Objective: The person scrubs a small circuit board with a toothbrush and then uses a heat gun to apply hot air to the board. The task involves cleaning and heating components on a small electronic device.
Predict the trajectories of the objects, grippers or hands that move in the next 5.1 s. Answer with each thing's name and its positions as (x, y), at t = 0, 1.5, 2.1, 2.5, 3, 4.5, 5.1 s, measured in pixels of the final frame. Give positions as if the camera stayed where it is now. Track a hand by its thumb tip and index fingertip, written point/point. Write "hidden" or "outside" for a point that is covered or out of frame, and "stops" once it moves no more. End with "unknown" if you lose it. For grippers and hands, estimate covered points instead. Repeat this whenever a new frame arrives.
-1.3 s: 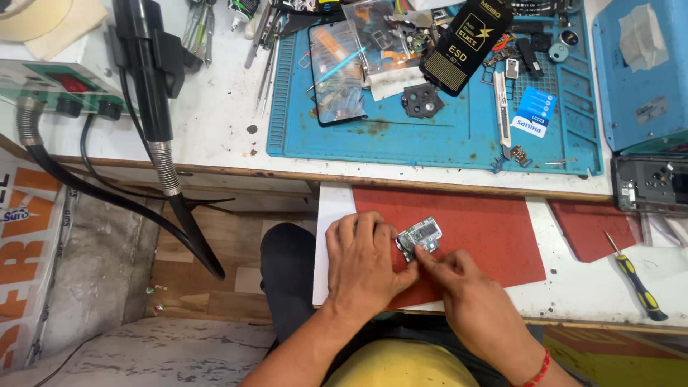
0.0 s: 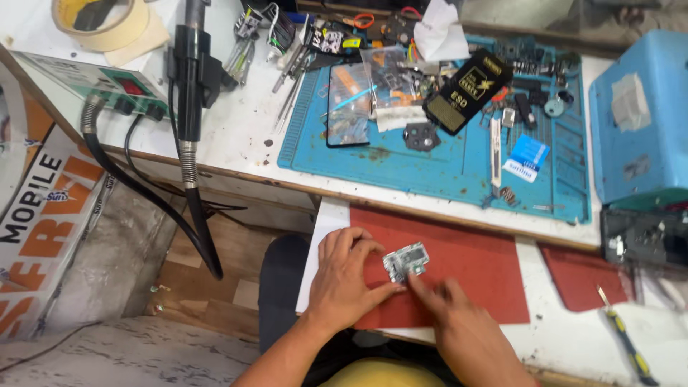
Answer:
small circuit board: (406, 261) (393, 267) (397, 262) (400, 262) stops
purple toothbrush: (416, 284) (419, 267) (405, 275) (405, 275) (410, 286) (414, 282) (426, 278)
right hand: (445, 318)/(411, 268) (435, 298)/(418, 255) (431, 300)/(407, 257) (424, 306)/(399, 261) (433, 322)/(404, 275) (435, 317)/(409, 269) (442, 317)/(422, 262)

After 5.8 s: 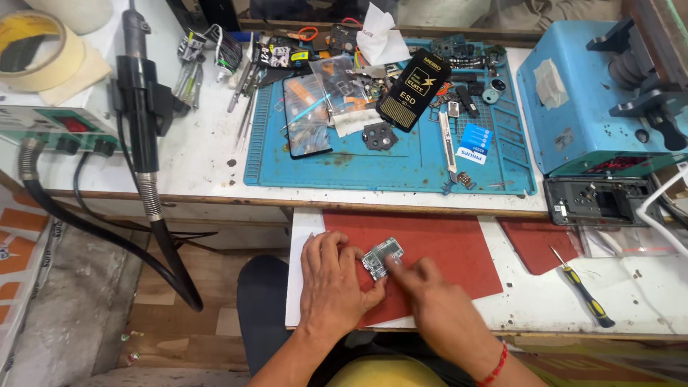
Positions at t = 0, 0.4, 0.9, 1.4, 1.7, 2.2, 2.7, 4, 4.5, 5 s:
purple toothbrush: (396, 270) (412, 243) (406, 249) (399, 262) (395, 277) (394, 271) (391, 267) (399, 258) (402, 259) (398, 263)
right hand: (419, 299)/(389, 254) (430, 271)/(408, 235) (430, 278)/(404, 241) (426, 287)/(393, 247) (425, 306)/(386, 265) (425, 298)/(386, 259) (419, 292)/(384, 259) (425, 287)/(394, 246) (424, 285)/(397, 248) (425, 293)/(391, 253)

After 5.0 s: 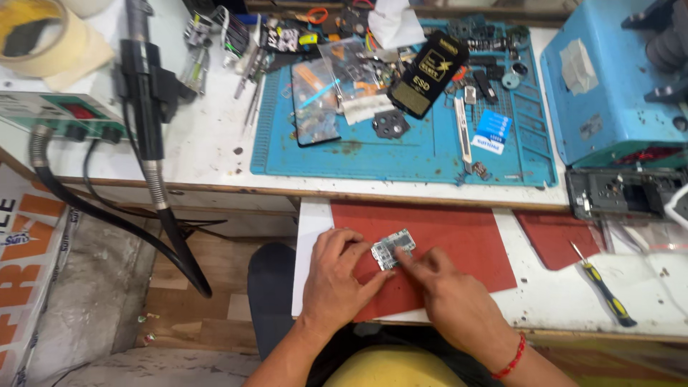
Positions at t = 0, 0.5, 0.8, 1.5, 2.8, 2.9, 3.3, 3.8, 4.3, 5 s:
small circuit board: (393, 248) (394, 248) (393, 249) (395, 248) (399, 253) (399, 253) (396, 258) (398, 257) (396, 261) (405, 257)
purple toothbrush: (405, 258) (398, 266) (399, 265) (403, 260) (406, 262) (401, 262) (420, 252) (423, 244) (424, 260) (406, 262)
left hand: (387, 275)/(369, 247) (383, 274)/(369, 246) (384, 275)/(368, 247) (387, 275)/(371, 246) (391, 280)/(370, 240) (391, 279)/(371, 241) (389, 285)/(369, 251) (390, 284)/(371, 254) (392, 285)/(370, 257) (399, 286)/(378, 244)
right hand: (432, 289)/(399, 248) (424, 290)/(391, 253) (426, 293)/(392, 253) (428, 286)/(397, 252) (427, 290)/(401, 249) (430, 294)/(399, 253) (443, 285)/(417, 243) (442, 271)/(423, 235) (446, 290)/(421, 250) (439, 298)/(405, 255)

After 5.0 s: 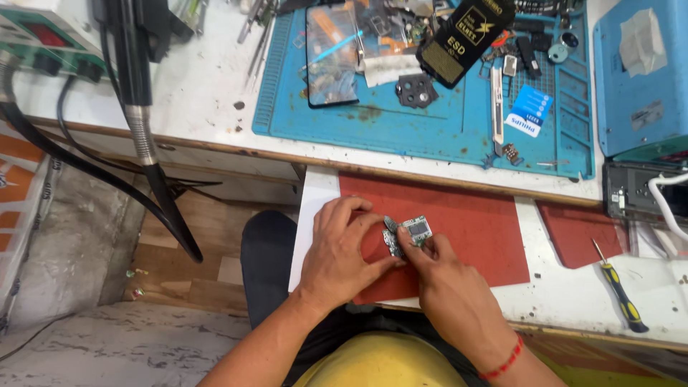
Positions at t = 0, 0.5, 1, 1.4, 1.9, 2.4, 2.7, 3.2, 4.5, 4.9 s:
purple toothbrush: (406, 240) (439, 235) (429, 237) (420, 246) (424, 240) (432, 228) (428, 233) (416, 246) (438, 241) (423, 250)
left hand: (398, 265)/(379, 220) (400, 264)/(385, 225) (397, 262)/(381, 228) (398, 259)/(380, 226) (396, 261)/(381, 224) (398, 265)/(376, 232) (397, 265)/(377, 235) (397, 264)/(377, 234) (396, 265)/(378, 226) (399, 259)/(385, 225)
right hand: (437, 279)/(406, 233) (459, 265)/(434, 223) (452, 264)/(425, 228) (445, 276)/(416, 237) (451, 272)/(419, 228) (446, 259)/(430, 221) (449, 268)/(424, 217) (441, 276)/(411, 233) (458, 273)/(435, 227) (454, 286)/(418, 240)

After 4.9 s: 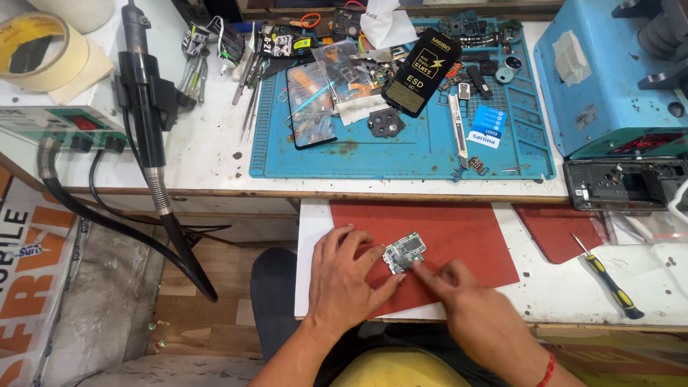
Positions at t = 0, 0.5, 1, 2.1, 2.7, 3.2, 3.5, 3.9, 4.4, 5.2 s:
small circuit board: (404, 253) (401, 250) (408, 248) (392, 265) (393, 266) (390, 271) (390, 266) (391, 262) stops
purple toothbrush: (420, 270) (408, 267) (407, 261) (417, 253) (413, 276) (409, 263) (410, 276) (408, 271) (418, 283) (406, 272)
left hand: (397, 280)/(381, 249) (389, 273)/(378, 237) (393, 274)/(378, 238) (399, 284)/(380, 262) (397, 288)/(378, 268) (398, 290)/(378, 266) (394, 286)/(372, 262) (394, 285)/(374, 255) (389, 287)/(370, 257) (392, 288)/(368, 259)
right hand: (454, 302)/(415, 261) (440, 293)/(399, 253) (451, 274)/(399, 251) (439, 279)/(413, 240) (446, 309)/(409, 264) (442, 293)/(408, 257) (438, 304)/(405, 264) (436, 298)/(402, 260) (443, 313)/(414, 272) (431, 303)/(401, 262)

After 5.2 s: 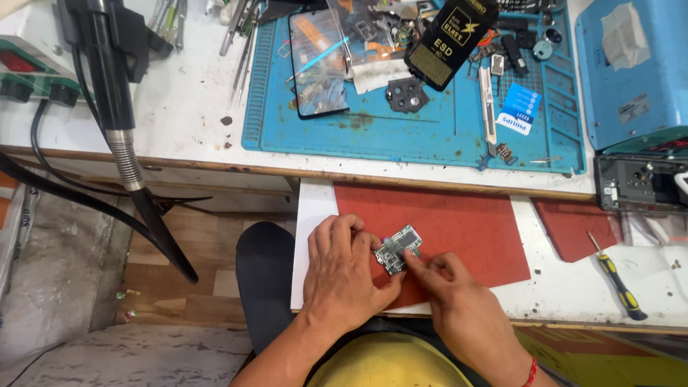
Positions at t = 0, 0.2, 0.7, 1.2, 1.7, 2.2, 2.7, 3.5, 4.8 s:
purple toothbrush: (411, 260) (413, 264) (417, 258) (425, 252) (390, 270) (399, 283) (388, 278) (373, 261) (388, 268)
left hand: (396, 278)/(372, 245) (395, 280)/(371, 247) (394, 276)/(373, 246) (391, 272)/(378, 244) (411, 284)/(408, 265) (392, 288)/(411, 312) (375, 300)/(389, 290) (364, 285)/(366, 271) (375, 293)/(379, 279)
right hand: (435, 294)/(406, 249) (438, 295)/(408, 253) (439, 290)/(410, 249) (454, 286)/(420, 242) (411, 291)/(415, 265) (415, 277)/(405, 249) (429, 244)/(411, 228) (415, 259)/(405, 226) (419, 256)/(408, 221)

